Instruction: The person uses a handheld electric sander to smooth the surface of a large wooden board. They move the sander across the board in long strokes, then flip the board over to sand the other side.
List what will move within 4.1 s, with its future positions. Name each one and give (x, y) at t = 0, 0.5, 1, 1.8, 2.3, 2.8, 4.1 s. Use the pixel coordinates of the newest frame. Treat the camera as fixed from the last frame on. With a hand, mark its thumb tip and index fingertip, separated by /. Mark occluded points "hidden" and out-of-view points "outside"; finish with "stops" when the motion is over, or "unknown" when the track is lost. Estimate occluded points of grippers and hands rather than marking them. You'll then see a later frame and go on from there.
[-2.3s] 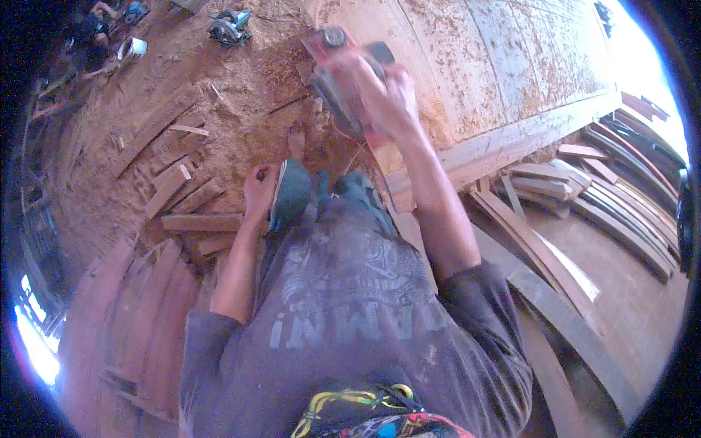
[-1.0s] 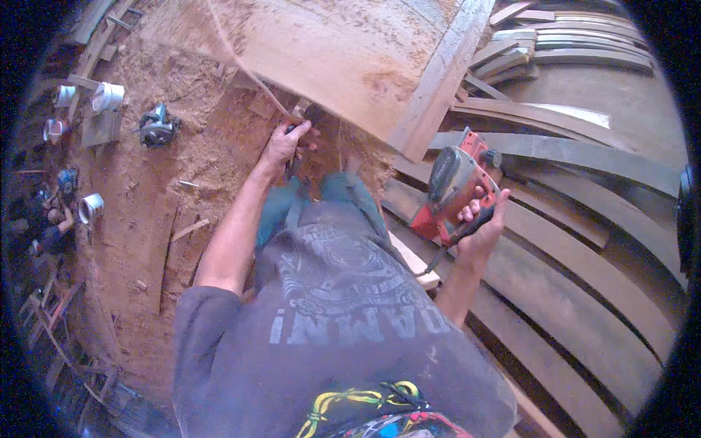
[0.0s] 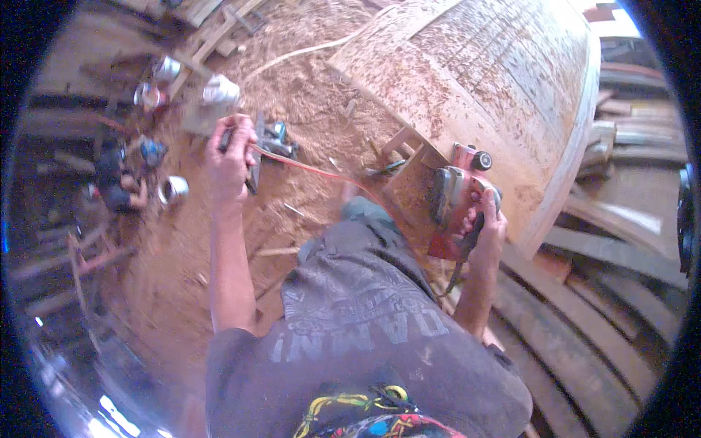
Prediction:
red and grey electric planer: (462, 203) (486, 211) (462, 208) (512, 213) (513, 210) (530, 228) (513, 167)
metal try square: (251, 170) outside outside (475, 9) stops
orange power cord: (301, 166) (318, 18) (387, 30) (388, 26) (395, 28) (404, 28) (410, 23)
left hand: (246, 121)/(247, 121) outside (498, 15)/(500, 17) (478, 53)/(481, 47) stops
right hand: (488, 189)/(476, 195) (518, 227)/(497, 219) (490, 255)/(473, 228) (543, 244)/(533, 228) (544, 243)/(534, 226) (562, 256)/(552, 240) (544, 197)/(526, 184)

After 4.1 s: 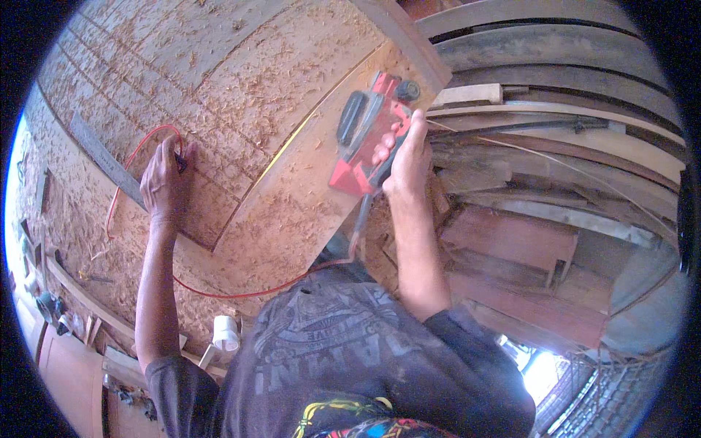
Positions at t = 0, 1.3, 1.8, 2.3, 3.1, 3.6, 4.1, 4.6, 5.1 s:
red and grey electric planer: (372, 134) (405, 69) (401, 101) (388, 151) (442, 148) (439, 238) (426, 237) (426, 232) (421, 228)
metal try square: (114, 170) (110, 170) (108, 173) (109, 170) (109, 172) (327, 53) (363, 59) (324, 34) (304, 19)
orange power cord: (219, 296) (217, 286) (213, 294) (215, 289) (219, 284) (262, 257) stops
left hand: (190, 146)/(174, 138) (193, 145)/(178, 142) (188, 150)/(173, 144) (188, 144)/(173, 139) (183, 146)/(169, 143) (384, 111)/(380, 72) (398, 123)/(411, 83) (383, 90)/(375, 44) (372, 68)/(366, 32)
right hand: (422, 110)/(394, 119) (451, 39)/(426, 42) (450, 76)/(425, 81) (439, 137)/(411, 142) (491, 145)/(462, 135) (457, 230)/(448, 230) (445, 231)/(436, 227) (445, 227)/(435, 222) (440, 224)/(431, 219)

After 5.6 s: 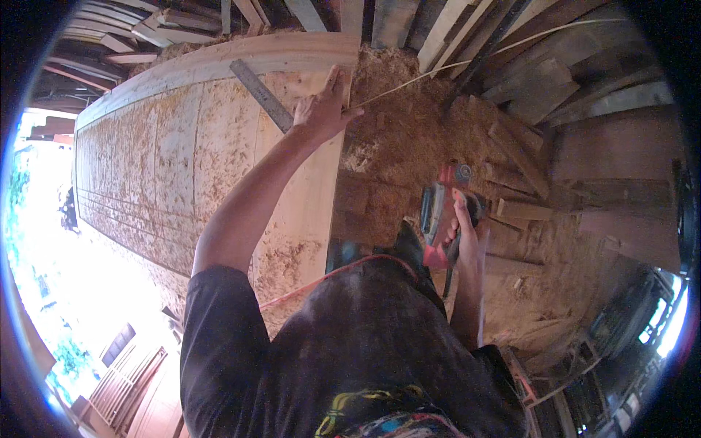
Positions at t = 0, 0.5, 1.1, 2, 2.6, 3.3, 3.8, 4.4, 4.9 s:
red and grey electric planer: (446, 214) (391, 192) (331, 184) (332, 172) (346, 159) (357, 97) (336, 89) (301, 175) (322, 73)
metal try square: (266, 101) (201, 215) (193, 250) stops
orange power cord: (298, 290) (288, 292) (295, 291) (293, 296) (286, 312) (292, 275) (303, 249) (273, 243) (283, 221)
left hand: (360, 108)/(342, 68) (259, 184)/(243, 175) (239, 216)/(223, 209) stops
right hand: (459, 201)/(454, 198) (422, 181)/(397, 179) (330, 158)/(331, 171) (331, 140)/(328, 154) (349, 121)/(338, 135) (351, 51)/(339, 71) (315, 41)/(313, 62) (291, 146)/(294, 165) (303, 28)/(293, 49)

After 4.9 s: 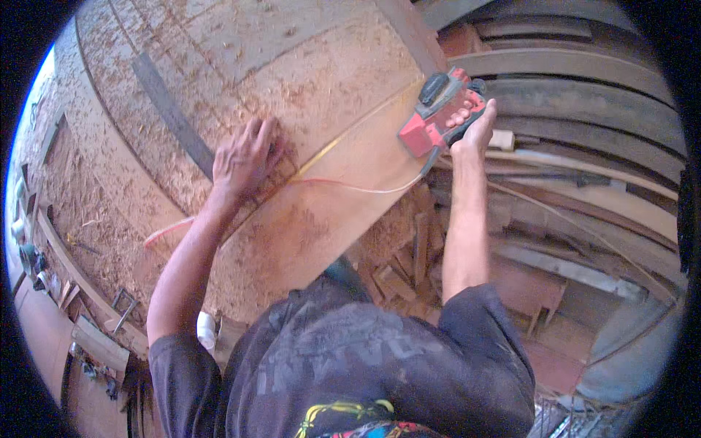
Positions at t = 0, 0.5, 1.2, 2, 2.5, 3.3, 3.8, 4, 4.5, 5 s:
red and grey electric planer: (441, 112) (406, 291) (373, 312) (370, 289) (341, 290) (343, 252) (349, 254) stops
metal try square: (177, 123) (182, 117) (136, 304) (228, 336) (225, 351) (228, 363) (232, 349) (228, 342) (332, 355) (384, 280)
orange power cord: (318, 181) (255, 302) (279, 317) (296, 285) (280, 268) (280, 268) (280, 268) (280, 268) hidden hidden
left hand: (278, 138)/(268, 121) (269, 133)/(265, 107) (179, 306)/(173, 294) (213, 307)/(211, 294) (199, 302)/(202, 314) (205, 323)/(192, 324) (201, 314)/(199, 317) (200, 308)/(187, 309) (303, 359)/(298, 325) (263, 325)/(263, 301)
right hand: (492, 101)/(469, 95) (432, 291)/(425, 289) (396, 301)/(394, 305) (352, 282)/(360, 278) (321, 293)/(334, 281) (332, 264)/(338, 252) (333, 270)/(338, 262) (328, 272)/(328, 269) (352, 315)/(352, 295) (398, 297)/(397, 287)

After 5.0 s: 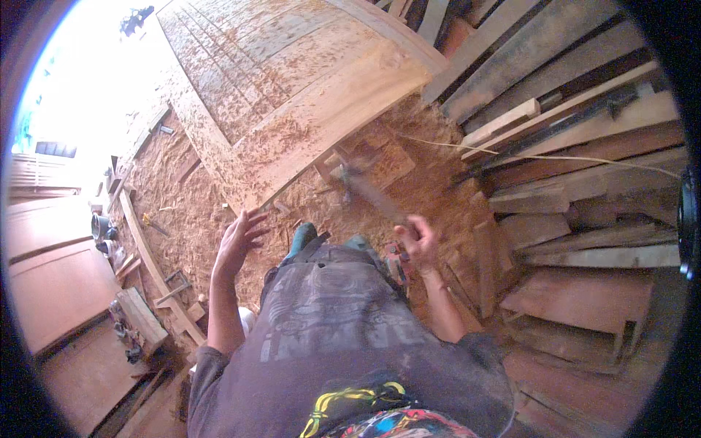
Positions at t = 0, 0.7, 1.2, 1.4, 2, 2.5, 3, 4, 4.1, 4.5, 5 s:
metal try square: (378, 199) (403, 143) (395, 131) hidden hidden hidden hidden hidden hidden hidden hidden
left hand: (247, 210)/(262, 209) (260, 290)/(265, 298) (261, 293)/(266, 294) (245, 273)/(248, 272) (152, 230)/(161, 216) (102, 256)/(112, 234) (167, 239)/(179, 241) (65, 109)/(66, 108) (58, 97)/(58, 94) unknown
right hand: (399, 227)/(403, 224) (405, 137)/(399, 150) (405, 138)/(413, 135) (392, 142)/(394, 148) (145, 265)/(135, 259) (123, 228)/(120, 224) (178, 154)/(184, 152) (142, 124)/(145, 125) (137, 107)/(139, 109) (141, 81)/(142, 84) (145, 80)/(144, 83)

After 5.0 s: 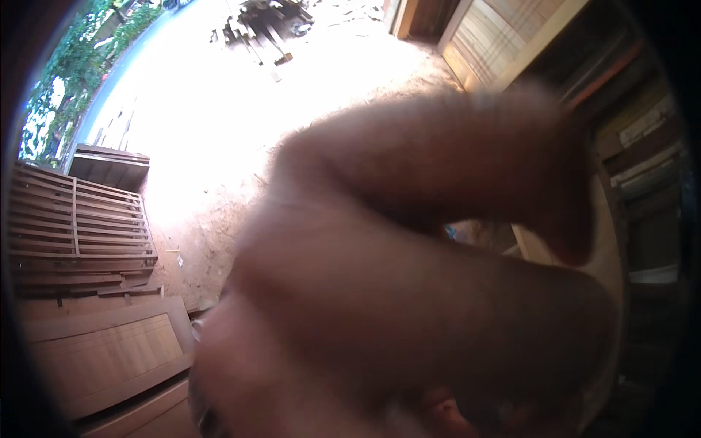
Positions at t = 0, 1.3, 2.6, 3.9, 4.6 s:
left hand: outside (525, 38)/(531, 60) unknown
right hand: (424, 283)/(423, 288) (407, 198)/(408, 203) (391, 187)/(394, 192) (385, 224)/(386, 227) (446, 246)/(460, 235)

